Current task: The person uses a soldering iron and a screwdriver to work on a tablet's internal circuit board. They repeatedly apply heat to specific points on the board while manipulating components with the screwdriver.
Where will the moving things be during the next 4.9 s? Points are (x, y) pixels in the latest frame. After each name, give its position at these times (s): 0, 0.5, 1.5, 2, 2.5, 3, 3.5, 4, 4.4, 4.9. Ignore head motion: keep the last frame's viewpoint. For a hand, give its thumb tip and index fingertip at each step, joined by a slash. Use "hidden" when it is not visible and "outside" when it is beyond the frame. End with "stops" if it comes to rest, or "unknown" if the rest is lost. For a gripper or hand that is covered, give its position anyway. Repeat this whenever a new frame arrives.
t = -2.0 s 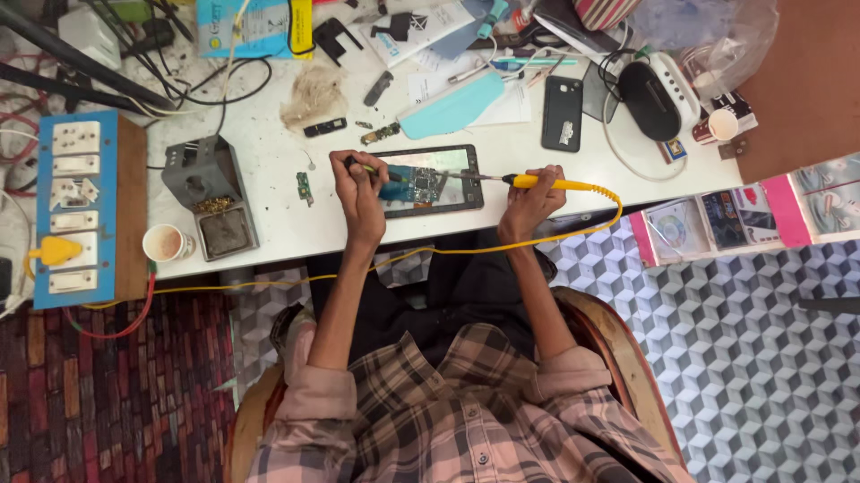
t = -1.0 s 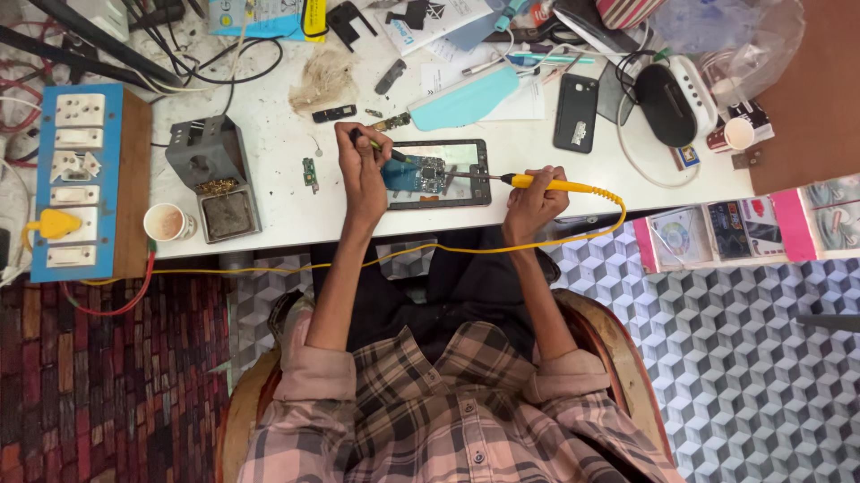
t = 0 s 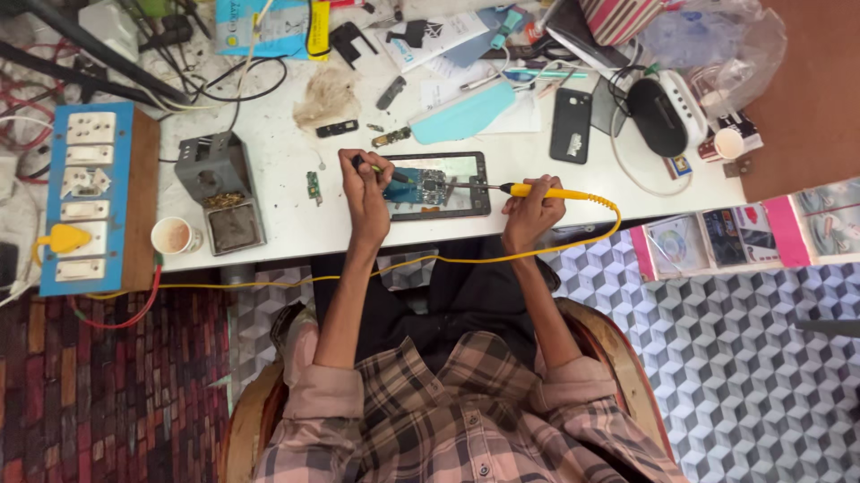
yellow soldering iron: (523, 190) (519, 190) (526, 182) (517, 187) (514, 184) (518, 179) (523, 179) (513, 180) (537, 164) (495, 141)
black and green screwdriver: (379, 170) (381, 175) (377, 178) (381, 180) (379, 183) (381, 181) (380, 183) (373, 181) (558, 50) hidden
left hand: (362, 164)/(372, 166) (366, 167)/(373, 170) (372, 174)/(375, 156) (371, 175)/(375, 163) (371, 175)/(376, 171) (373, 176)/(377, 172) (370, 175)/(375, 171) (373, 176)/(375, 170) (543, 99)/(548, 90) (767, 143)/(737, 137)
right hand: (548, 176)/(529, 187) (546, 177)/(527, 187) (548, 168)/(536, 178) (536, 173)/(523, 184) (532, 170)/(518, 182) (536, 165)/(522, 179) (541, 163)/(528, 176) (530, 164)/(520, 178) (492, 159)/(495, 169) (481, 133)/(492, 144)

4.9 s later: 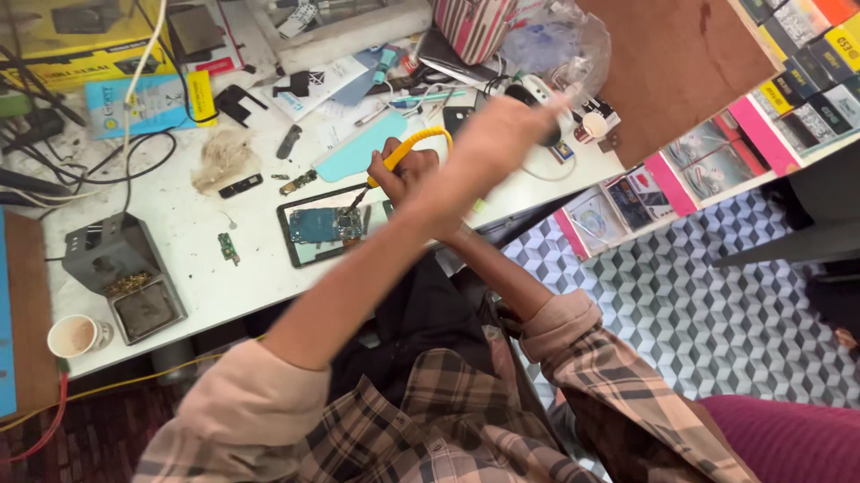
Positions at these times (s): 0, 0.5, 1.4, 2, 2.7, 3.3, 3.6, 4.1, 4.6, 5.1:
yellow soldering iron: (388, 164) (383, 156) (399, 165) (388, 171) (396, 169) (435, 180) (438, 185) (438, 188) (433, 192) (431, 192)
black and green screwdriver: hidden hidden (316, 290) (257, 234) stops
left hand: (577, 107)/(561, 109) (634, 249)/(614, 284) (287, 290)/(308, 285) (236, 229)/(245, 223) (238, 237)/(251, 230) stops
right hand: (374, 160)/(388, 167) (365, 162)/(369, 166) (393, 150)/(402, 168) (376, 155)/(388, 170) (392, 154)/(406, 175) (448, 162)/(435, 176) (456, 166)/(441, 182) (454, 171)/(442, 185) (447, 173)/(438, 189) (445, 172)/(437, 188)

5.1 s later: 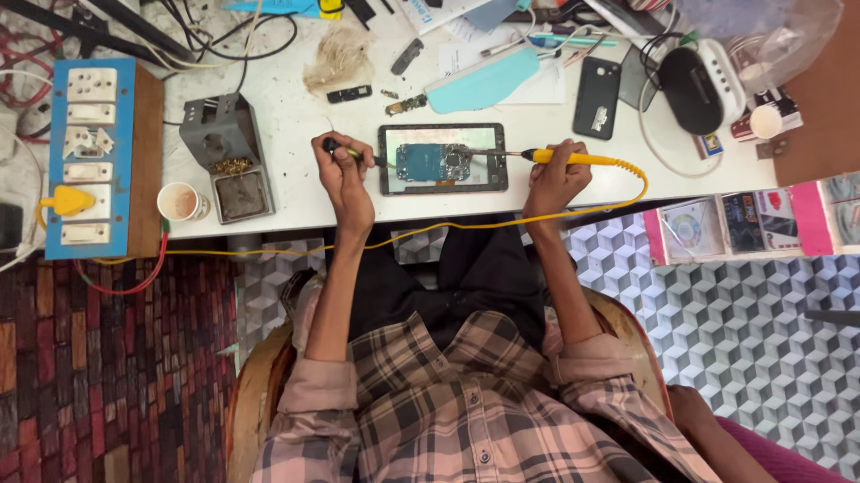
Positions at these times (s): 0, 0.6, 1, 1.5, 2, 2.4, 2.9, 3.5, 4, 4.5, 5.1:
yellow soldering iron: (544, 156) (549, 161) (557, 153) (556, 152) (553, 161) (546, 165) (543, 161) (514, 145) (507, 135) (517, 126) (515, 127)
right hand: (571, 137)/(553, 153) (576, 145)/(554, 157) (586, 146)/(560, 150) (586, 145)/(561, 152) (580, 146)/(561, 157) (571, 149)/(555, 162) (566, 145)/(551, 161) (508, 124)/(516, 150) (492, 112)/(507, 138) (501, 106)/(511, 135) (498, 108)/(510, 130)

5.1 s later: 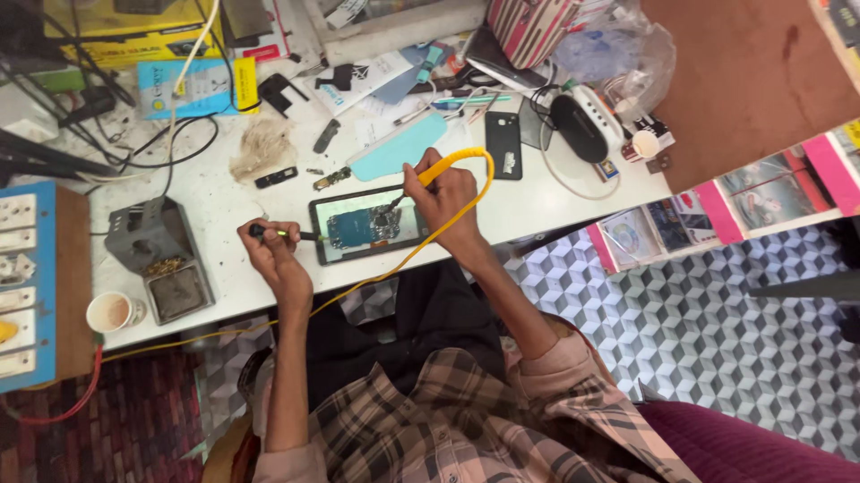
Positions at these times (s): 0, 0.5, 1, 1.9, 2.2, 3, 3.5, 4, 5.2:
yellow soldering iron: (425, 178) (426, 181) (428, 181) (463, 197) (468, 200) (461, 201) (462, 201) (465, 202) (443, 187)
left hand: (265, 226)/(273, 224) (271, 227)/(278, 225) (274, 226)/(280, 227) (263, 219)/(273, 217) (248, 218)/(260, 215) (258, 216)/(272, 218) (261, 223)/(272, 219) stops
right hand: (405, 164)/(421, 181) (407, 167)/(423, 184) (409, 173)/(423, 184) (479, 177)/(467, 192) (485, 180)/(472, 195) (477, 181)/(465, 196) (481, 183)/(468, 198) (483, 184)/(470, 198) (453, 163)/(456, 186)

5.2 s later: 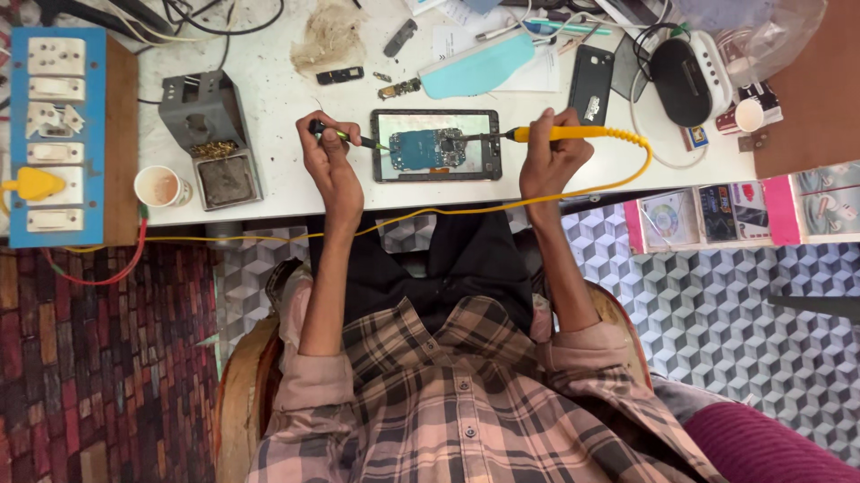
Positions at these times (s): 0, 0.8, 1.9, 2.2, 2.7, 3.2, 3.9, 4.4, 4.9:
yellow soldering iron: (527, 134) (521, 123) (513, 110) (511, 112) (524, 89) (512, 96) (517, 141) (527, 142) (541, 137)
black and green screwdriver: (345, 137) (347, 127) (347, 135) (348, 135) (564, 295) (610, 322) (336, 124) stops
left hand: (327, 131)/(336, 125) (327, 122)/(334, 119) (328, 124)/(331, 124) (330, 125)/(332, 123) (470, 219)/(460, 213) (503, 252)/(496, 246) (314, 114)/(332, 116) (323, 114)/(334, 120) (325, 113)/(338, 118)
right hand: (548, 108)/(540, 136) (522, 97)/(528, 130) (500, 85)/(514, 114) (494, 92)/(517, 121) (505, 78)/(516, 110) (488, 81)/(495, 104) (537, 116)/(528, 141) (547, 114)/(532, 137) (566, 114)/(544, 131)

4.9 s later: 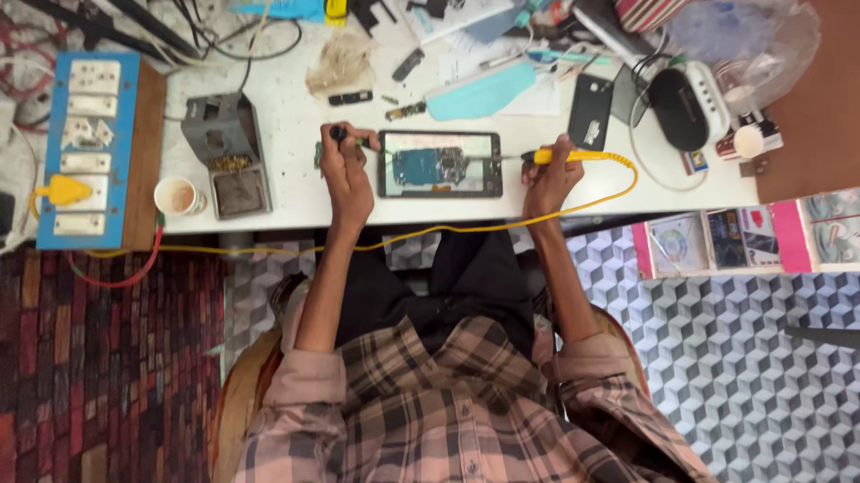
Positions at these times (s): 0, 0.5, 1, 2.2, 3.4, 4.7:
yellow soldering iron: (544, 157) (545, 170) (544, 173) (546, 186) (538, 180) (544, 174)
right hand: (567, 135)/(547, 151) (571, 153)/(553, 168) (570, 157)/(552, 171) (568, 171)/(554, 182) (561, 163)/(548, 182) (566, 161)/(552, 172)

